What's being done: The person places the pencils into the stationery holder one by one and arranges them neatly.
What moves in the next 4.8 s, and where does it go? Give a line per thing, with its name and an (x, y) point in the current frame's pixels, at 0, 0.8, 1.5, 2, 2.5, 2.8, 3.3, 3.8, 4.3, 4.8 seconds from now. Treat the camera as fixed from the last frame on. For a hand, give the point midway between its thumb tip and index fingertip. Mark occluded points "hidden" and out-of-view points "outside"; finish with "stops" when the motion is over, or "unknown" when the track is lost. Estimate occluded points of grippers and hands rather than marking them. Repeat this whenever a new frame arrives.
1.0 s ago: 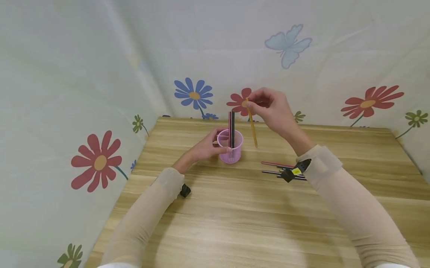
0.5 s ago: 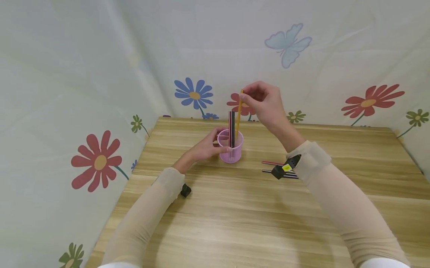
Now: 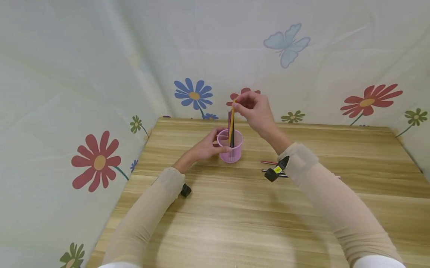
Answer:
yellow pencil: (232, 125) (230, 133) stops
red striped pencil: (274, 163) (274, 163) (274, 163) (274, 163) (274, 163) (274, 163) (274, 163) (274, 163) (288, 167) (290, 167)
right hand: (229, 105) (227, 115) (225, 116) (225, 117) (225, 119) (229, 123) (252, 139) (260, 155) (262, 162) (262, 162)

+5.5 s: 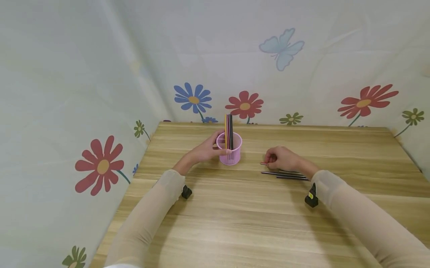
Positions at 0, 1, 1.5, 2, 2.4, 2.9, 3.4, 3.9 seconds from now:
red striped pencil: (286, 167) (285, 167) (284, 161) (276, 142) (262, 130) (245, 123) (240, 115) (239, 120)
right hand: (261, 164) (262, 163) (260, 156) (254, 132) (246, 118) (237, 108) (236, 99) (238, 103)

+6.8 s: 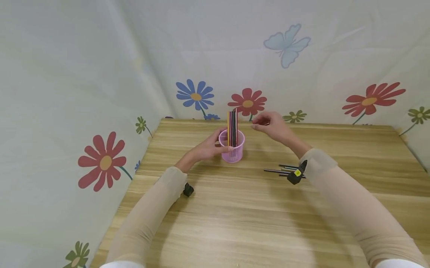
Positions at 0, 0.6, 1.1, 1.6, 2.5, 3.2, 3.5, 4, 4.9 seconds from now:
black pencil: (296, 167) (296, 167) (296, 167) (302, 169) (304, 169) (303, 170) (304, 170) (301, 160) (261, 128)
right hand: (248, 125) (269, 152) (279, 162) (280, 163) (281, 165) (280, 165) (280, 165) (279, 153) (250, 118)

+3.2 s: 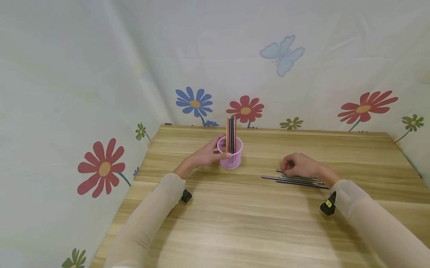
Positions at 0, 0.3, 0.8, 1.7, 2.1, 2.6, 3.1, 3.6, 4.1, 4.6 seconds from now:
black pencil: (300, 175) (301, 175) (298, 165) (258, 134) (246, 123) (237, 121) (234, 130) (232, 135) stops
right hand: (278, 171) (278, 170) (276, 159) (248, 123) (240, 112) (234, 107) (230, 115) (228, 121) (228, 126) (229, 127)

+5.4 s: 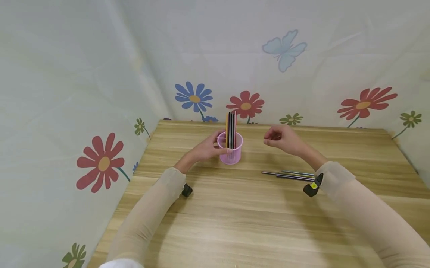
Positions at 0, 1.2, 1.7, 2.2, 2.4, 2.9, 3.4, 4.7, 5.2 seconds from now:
teal pencil: (304, 174) (304, 174) (306, 175) (306, 175) (306, 175) (306, 175) (305, 175) (298, 155) (275, 140)
right hand: (259, 141) (279, 167) (278, 168) (278, 169) (278, 169) (278, 168) (277, 168) (273, 140) (263, 122)

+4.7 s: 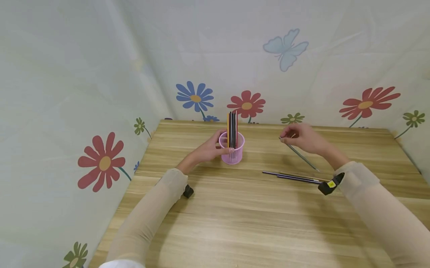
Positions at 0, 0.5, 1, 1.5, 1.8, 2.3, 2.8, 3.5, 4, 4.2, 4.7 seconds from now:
teal pencil: (300, 155) (277, 140) (259, 123) (246, 115) (241, 123) (238, 132) (236, 134) stops
right hand: (275, 140) (265, 122) (256, 102) (247, 93) (241, 101) (236, 110) (233, 117) (235, 122) (251, 136) (260, 146) (276, 165)

